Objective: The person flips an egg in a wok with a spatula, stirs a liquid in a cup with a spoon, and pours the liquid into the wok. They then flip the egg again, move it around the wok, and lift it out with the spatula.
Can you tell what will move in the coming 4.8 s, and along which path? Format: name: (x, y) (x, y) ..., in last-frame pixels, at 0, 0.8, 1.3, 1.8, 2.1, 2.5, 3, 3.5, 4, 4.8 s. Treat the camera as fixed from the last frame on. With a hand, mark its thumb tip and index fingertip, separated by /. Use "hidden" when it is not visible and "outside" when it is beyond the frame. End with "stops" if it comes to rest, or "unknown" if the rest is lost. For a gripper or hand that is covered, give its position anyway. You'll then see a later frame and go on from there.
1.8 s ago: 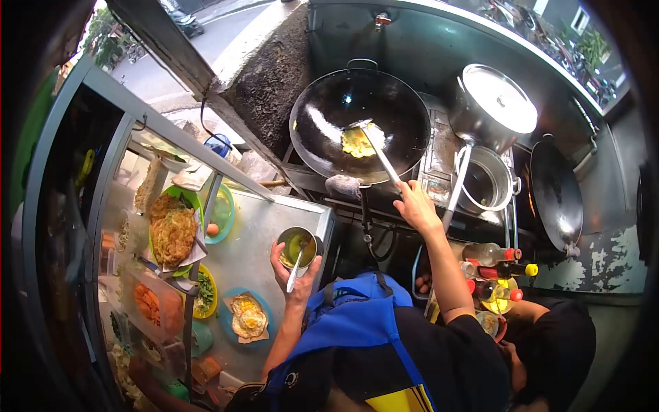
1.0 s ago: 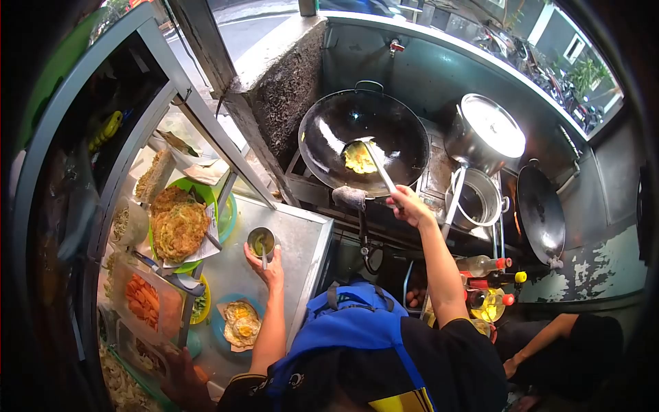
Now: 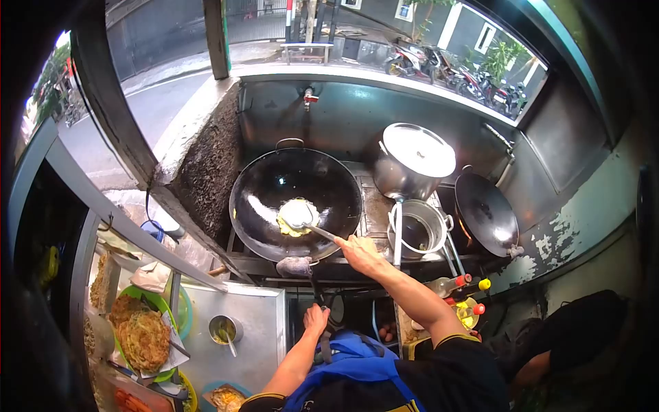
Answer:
long-handled metal spatula: (318, 231) (313, 233) (318, 237) (325, 232) (331, 233) (324, 227) (329, 222) (321, 229) (311, 224) (340, 220)
small yellow omelette: (297, 217) (298, 219) (298, 219) (298, 219) (298, 219) (298, 219) (298, 219) (298, 217) (292, 211) (323, 209)
left hand: (329, 311)/(319, 310) (294, 348)/(292, 346) (294, 350)/(291, 346) stops
right hand: (344, 247)/(337, 240) (342, 248)/(335, 242) (343, 250)/(343, 250) (355, 246)/(347, 235) (357, 229)/(350, 226) (349, 224)/(342, 222) (354, 215)/(349, 216) (346, 222)/(338, 216) (334, 225)/(331, 223) (359, 248)/(359, 239)

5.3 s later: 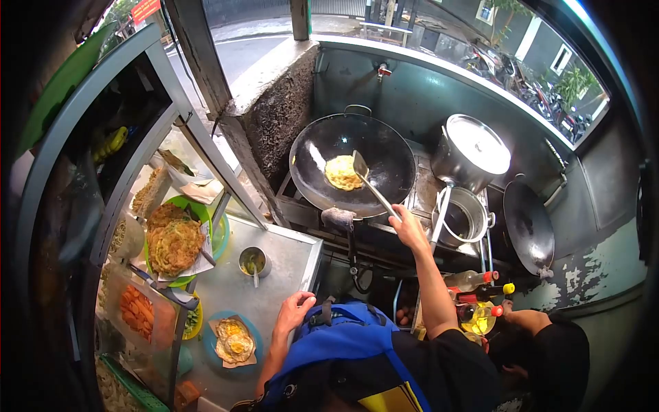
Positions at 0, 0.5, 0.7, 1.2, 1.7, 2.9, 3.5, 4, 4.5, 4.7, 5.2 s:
long-handled metal spatula: (376, 192) (360, 191) (361, 188) (360, 189) (363, 190) (367, 181) (367, 176) (349, 151) (362, 169) (377, 174) (363, 195)
small yellow omelette: (345, 172) (346, 173) (346, 173) (346, 173) (346, 173) (344, 167) (345, 160) (325, 166) (344, 179) stops
right hand: (391, 217)/(394, 205) (376, 211)/(374, 206) (380, 206)/(377, 200) (377, 208)/(374, 203) (387, 208)/(382, 200) (384, 190)/(381, 183) (386, 194)/(384, 184) (367, 153)/(368, 159) (389, 173)/(385, 173) (402, 189)/(399, 180) (391, 215)/(385, 203)

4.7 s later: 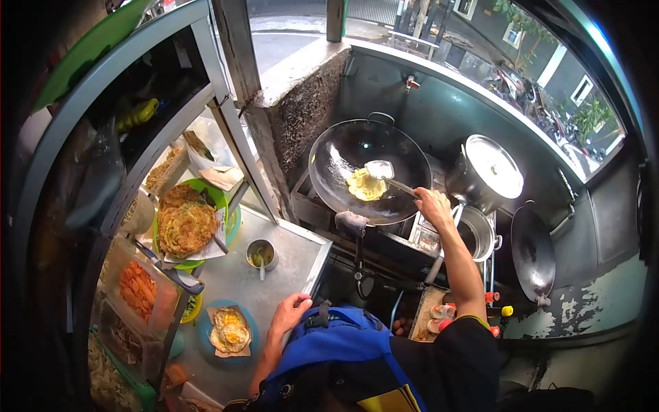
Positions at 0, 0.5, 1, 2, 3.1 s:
long-handled metal spatula: (395, 183) (379, 202) (402, 198) (377, 187) (376, 192)
small yellow omelette: (366, 184) (366, 184) (366, 184) (363, 156) (356, 180)
right hand: (418, 202)/(416, 192) (403, 226)/(400, 213) (432, 190)/(427, 184) (387, 207)/(392, 198) (394, 215)/(398, 204)

